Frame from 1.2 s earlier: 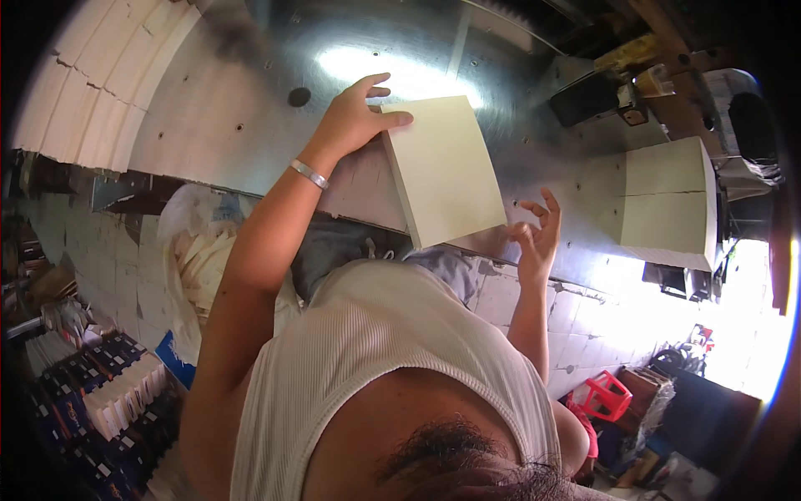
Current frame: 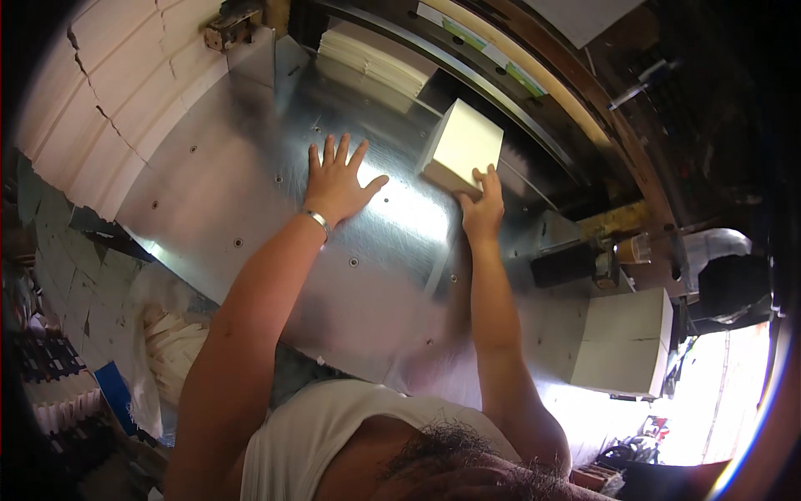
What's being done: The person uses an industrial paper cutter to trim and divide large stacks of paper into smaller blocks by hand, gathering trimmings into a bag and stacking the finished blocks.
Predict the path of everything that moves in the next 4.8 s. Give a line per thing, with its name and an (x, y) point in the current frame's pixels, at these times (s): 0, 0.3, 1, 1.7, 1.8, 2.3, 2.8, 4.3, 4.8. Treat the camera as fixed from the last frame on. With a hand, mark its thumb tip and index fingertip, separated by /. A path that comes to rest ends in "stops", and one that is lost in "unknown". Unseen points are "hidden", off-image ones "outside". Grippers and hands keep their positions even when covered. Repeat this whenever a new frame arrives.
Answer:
block of cream paper sheets: (461, 148) (452, 109) (442, 97) (449, 96) stops
right hand: (461, 195)/(475, 173) (452, 142)/(467, 125) (447, 120)/(461, 102) (444, 114)/(464, 102) (445, 113)/(464, 103) (445, 110)/(466, 109) (447, 109)/(465, 108) (448, 107)/(466, 101) (448, 107)/(467, 99)

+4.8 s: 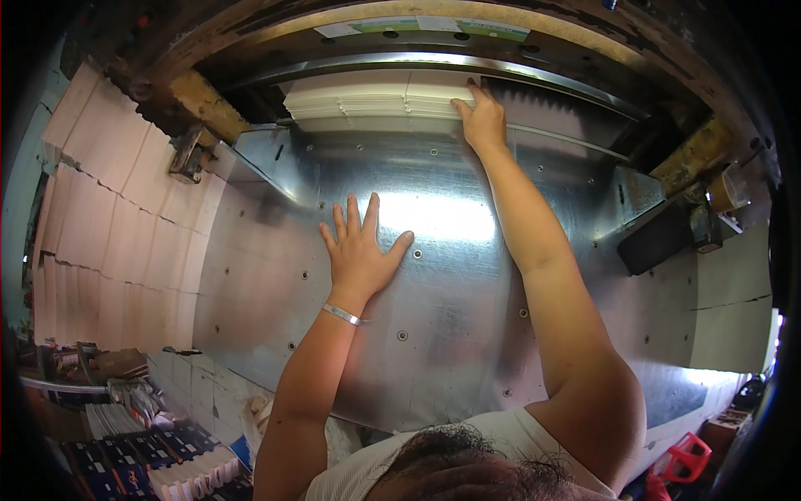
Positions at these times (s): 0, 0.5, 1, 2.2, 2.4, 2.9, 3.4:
right hand: (454, 101)/(469, 80) (451, 106)/(470, 82) (451, 118)/(476, 100) (456, 263)/(477, 188) (458, 279)/(479, 218) (469, 261)/(483, 212) (468, 260)/(482, 213)

